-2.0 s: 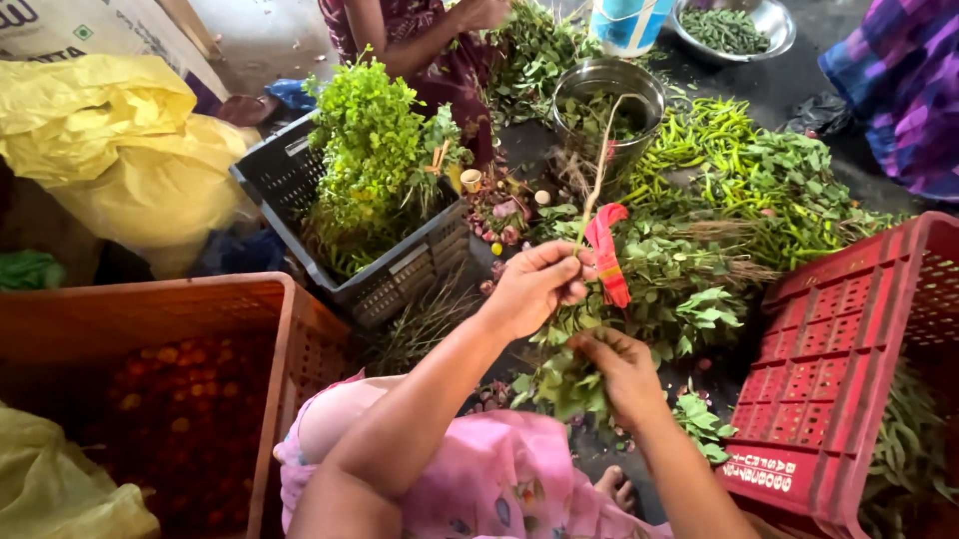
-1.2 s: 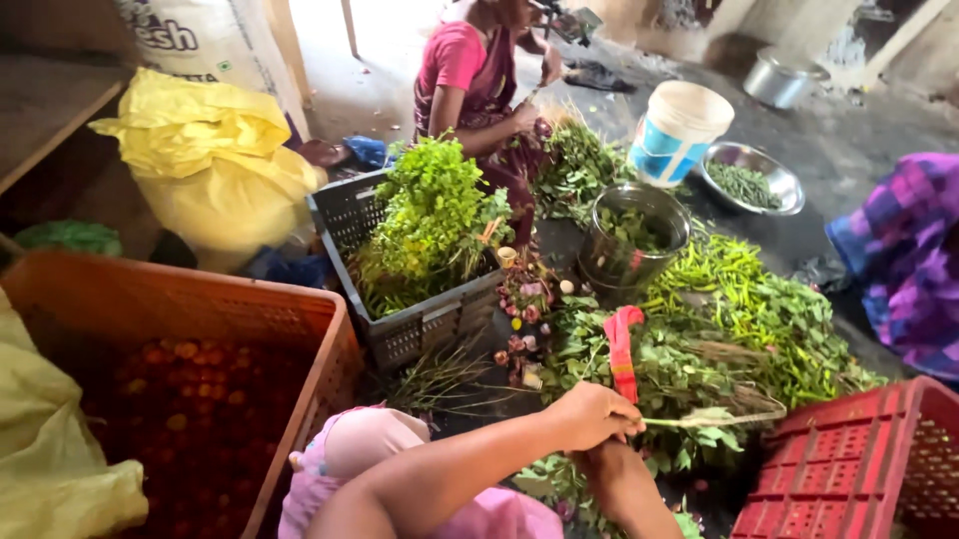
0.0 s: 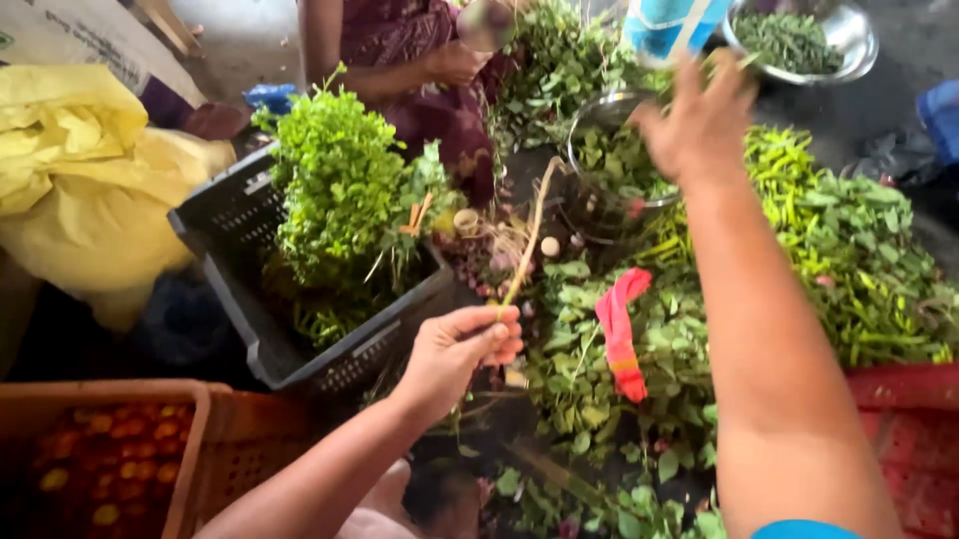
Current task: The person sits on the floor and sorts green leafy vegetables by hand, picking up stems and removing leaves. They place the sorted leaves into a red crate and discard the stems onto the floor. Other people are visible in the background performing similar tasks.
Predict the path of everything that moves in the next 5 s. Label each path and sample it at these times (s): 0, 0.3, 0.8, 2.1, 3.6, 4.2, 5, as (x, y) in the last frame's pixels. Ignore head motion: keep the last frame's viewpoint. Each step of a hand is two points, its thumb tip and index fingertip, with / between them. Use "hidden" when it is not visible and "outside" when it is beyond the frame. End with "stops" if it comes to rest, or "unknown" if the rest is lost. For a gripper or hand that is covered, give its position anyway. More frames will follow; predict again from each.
long leafy stem with pale root: (503, 304) (495, 295) (517, 337) (507, 295) (591, 393) (583, 392) (585, 381)
handful of plucked leaves: (659, 97) (618, 151) hidden hidden hidden hidden hidden
left hand: (501, 327)/(513, 312) (496, 306)/(510, 292) (510, 354)/(537, 340) (520, 306)/(534, 319) (593, 424)/(568, 418) (580, 410)/(565, 409) (567, 401)/(561, 397)
right hand: (650, 110)/(685, 67) (662, 183)/(664, 182) (500, 454)/(493, 436) (546, 505)/(529, 522) (594, 476)/(575, 452) (568, 492)/(549, 487) (552, 470)/(539, 464)

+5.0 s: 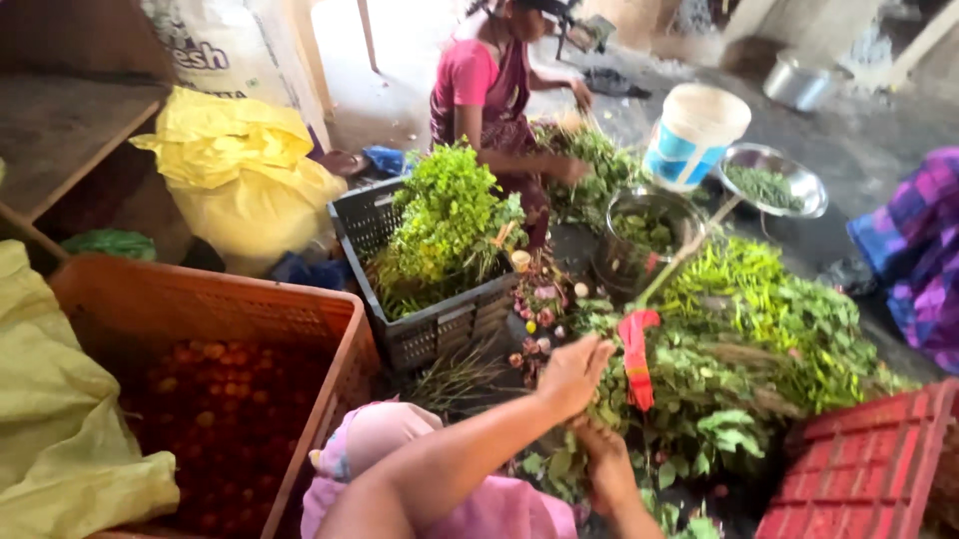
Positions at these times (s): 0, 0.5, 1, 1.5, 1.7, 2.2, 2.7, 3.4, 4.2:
small leafy sprig: hidden (658, 508) (641, 497) (666, 440) (643, 427) (609, 412) (605, 396) (610, 395) hidden
left hand: (602, 341)/(596, 345) (477, 334)/(452, 316) (544, 384)/(529, 360) (599, 405)/(586, 401) (627, 390)/(625, 397) (621, 396)/(620, 390) (622, 372)/(614, 370) (620, 377)/(611, 382) (510, 404)/(504, 369)
right hand: (579, 418)/(568, 417) (642, 454)/(642, 461) (641, 496)/(652, 504) (663, 426)/(654, 429) (640, 419)/(630, 416) (624, 415)/(617, 403) (623, 411)/(608, 397) (621, 411)/(608, 402) (689, 301)/(682, 294)

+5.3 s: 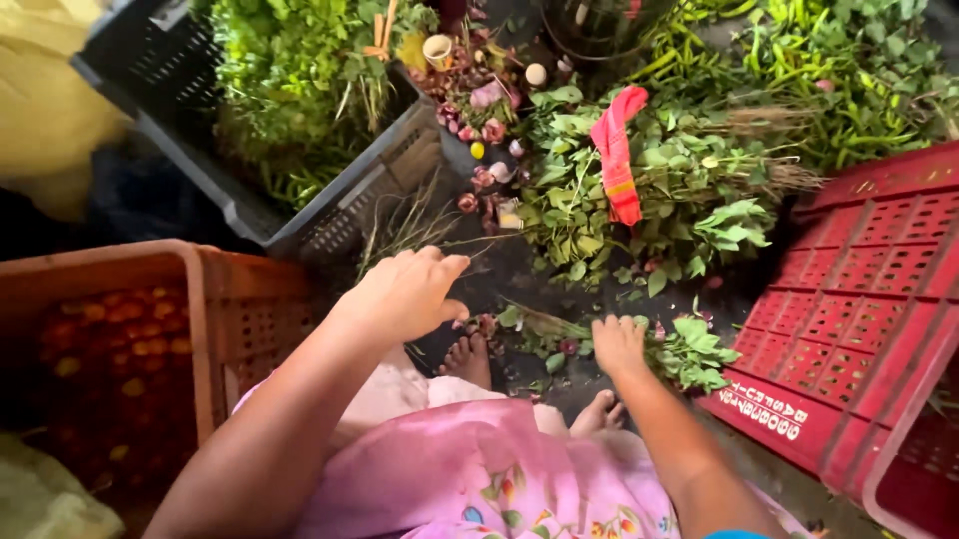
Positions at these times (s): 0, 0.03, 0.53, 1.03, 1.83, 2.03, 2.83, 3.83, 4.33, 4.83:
few leafy stems with thin roots: (637, 344) (642, 341) (753, 261) (841, 322) (620, 275) (597, 260) (585, 252) (611, 256) (589, 252) (526, 219)
left hand: (461, 316)/(463, 263) (464, 313)/(464, 261) outside (799, 479)/(839, 350) (645, 311)/(645, 287) (612, 283)/(613, 270) (610, 268)/(610, 258) (625, 299)/(628, 284) (609, 275)/(611, 275) (550, 206)/(552, 200)
right hand: (605, 328)/(604, 320) (610, 327)/(610, 319) (771, 256)/(770, 249) (852, 353)/(852, 332) (627, 298)/(643, 285) (601, 303)/(616, 280) (610, 300)/(573, 297) (562, 314)/(567, 310) (572, 316)/(576, 300) (611, 325)/(600, 335)

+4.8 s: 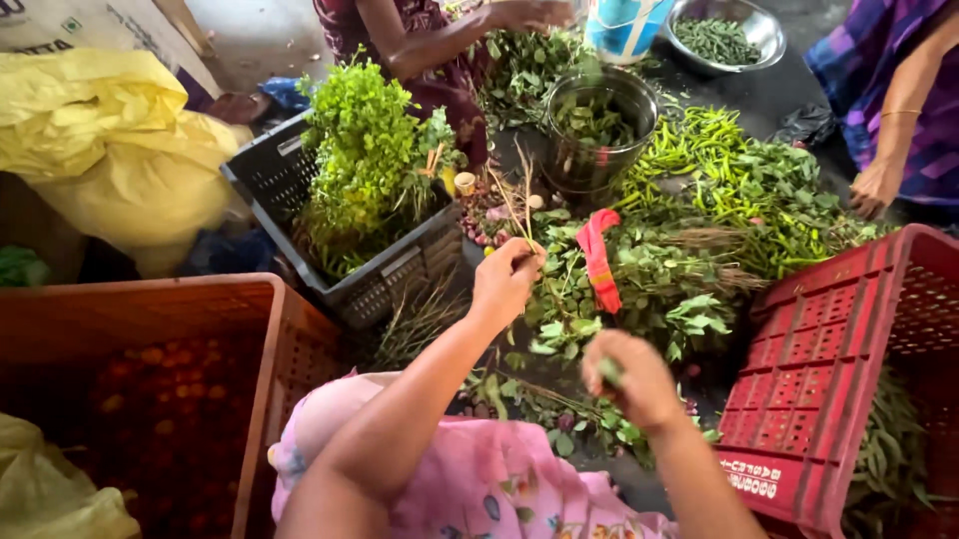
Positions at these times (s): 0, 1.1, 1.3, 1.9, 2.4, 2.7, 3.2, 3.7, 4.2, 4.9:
few leafy stems with thin roots: (524, 277) (508, 273) (526, 274) (519, 292) (534, 268) (502, 270) (513, 270) (559, 305) (545, 287) (510, 262)
left hand: (540, 260)/(541, 257) (522, 240)/(524, 237) (538, 255)/(539, 254) (531, 255)/(536, 249) (528, 233)/(531, 231) (502, 218)/(505, 219) (511, 222)/(512, 221) (564, 264)/(564, 262) (554, 247)/(553, 245) (494, 217)/(490, 213)
right hand: (592, 353)/(585, 363) (618, 333)/(608, 338) (597, 336)/(591, 326) (605, 347)/(587, 342) (563, 344)/(564, 339) (586, 343)/(573, 345) (585, 352)/(571, 346) (551, 353)/(546, 360) (567, 358)/(555, 352) (564, 353)/(543, 360)

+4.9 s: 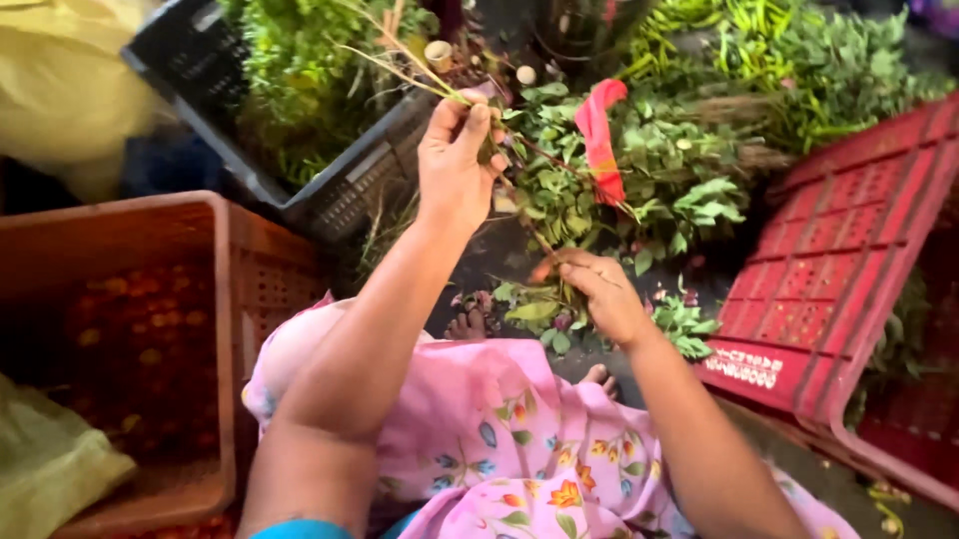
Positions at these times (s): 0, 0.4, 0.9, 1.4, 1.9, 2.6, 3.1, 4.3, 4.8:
few leafy stems with thin roots: (506, 172) (517, 183) (516, 178) (502, 159) (505, 141) hidden hidden hidden hidden
thick bunch of rooted leafy stems: (629, 317) hidden hidden hidden hidden (573, 321) (631, 273) (567, 238) (567, 256)
left hand: (487, 116)/(482, 111) (516, 128)/(513, 125) (512, 119)/(508, 116) (480, 103)/(478, 102) (513, 132)/(517, 127) (424, 205)/(411, 188) (584, 255)/(569, 218) (587, 170)/(587, 167) (592, 196)/(594, 190)
right hand: (566, 275)/(542, 282) (550, 282)/(529, 276) (554, 265)/(532, 286) (570, 269)/(550, 263) (552, 240)/(543, 245) (606, 215)/(608, 212) (642, 268)/(641, 250) (675, 276)/(674, 266) (600, 258)/(596, 242)

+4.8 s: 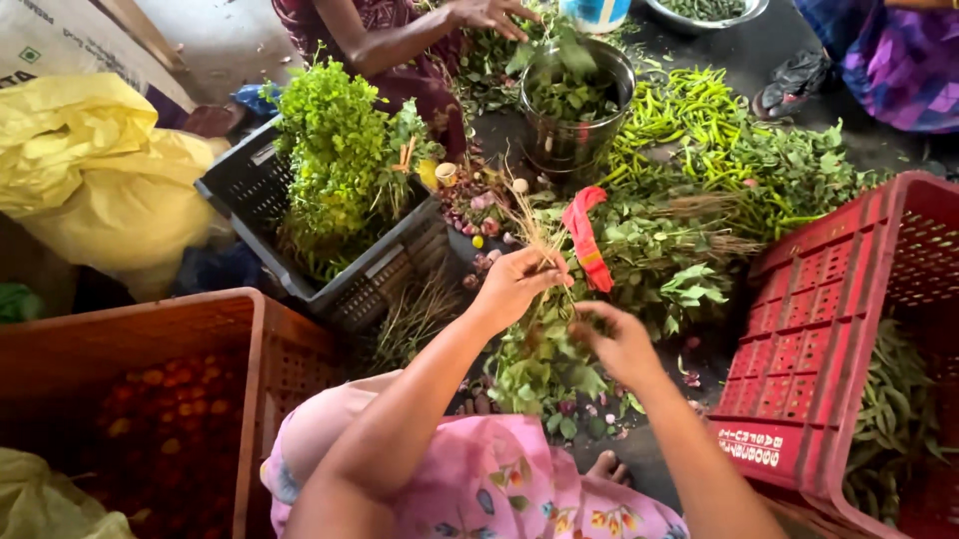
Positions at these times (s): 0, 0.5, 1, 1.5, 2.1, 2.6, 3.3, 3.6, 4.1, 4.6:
thick bunch of rooted leafy stems: (544, 329) (520, 318) (534, 327) (530, 330) (538, 354) (503, 316) (546, 339) (542, 344) (508, 311) (503, 306)
handful of plucked leaves: hidden hidden hidden (579, 359) (577, 372) (592, 375) hidden hidden hidden (614, 351)
left hand: (558, 276)/(560, 271) (546, 274)/(543, 271) (548, 275)/(547, 270) (564, 288)/(564, 285) (582, 327)/(591, 326) (534, 261)/(539, 261) (575, 312)/(589, 301) (575, 322)/(582, 315) (529, 271)/(536, 265) (515, 251)/(518, 249)
right hand: (575, 330)/(570, 317) (593, 326)/(591, 299) (620, 312)/(578, 312) (604, 322)/(594, 345) (593, 324)/(586, 351) (587, 339)/(586, 357) (583, 338)/(579, 333) (575, 337)/(573, 327) (546, 367)/(550, 363) (602, 330)/(598, 327)

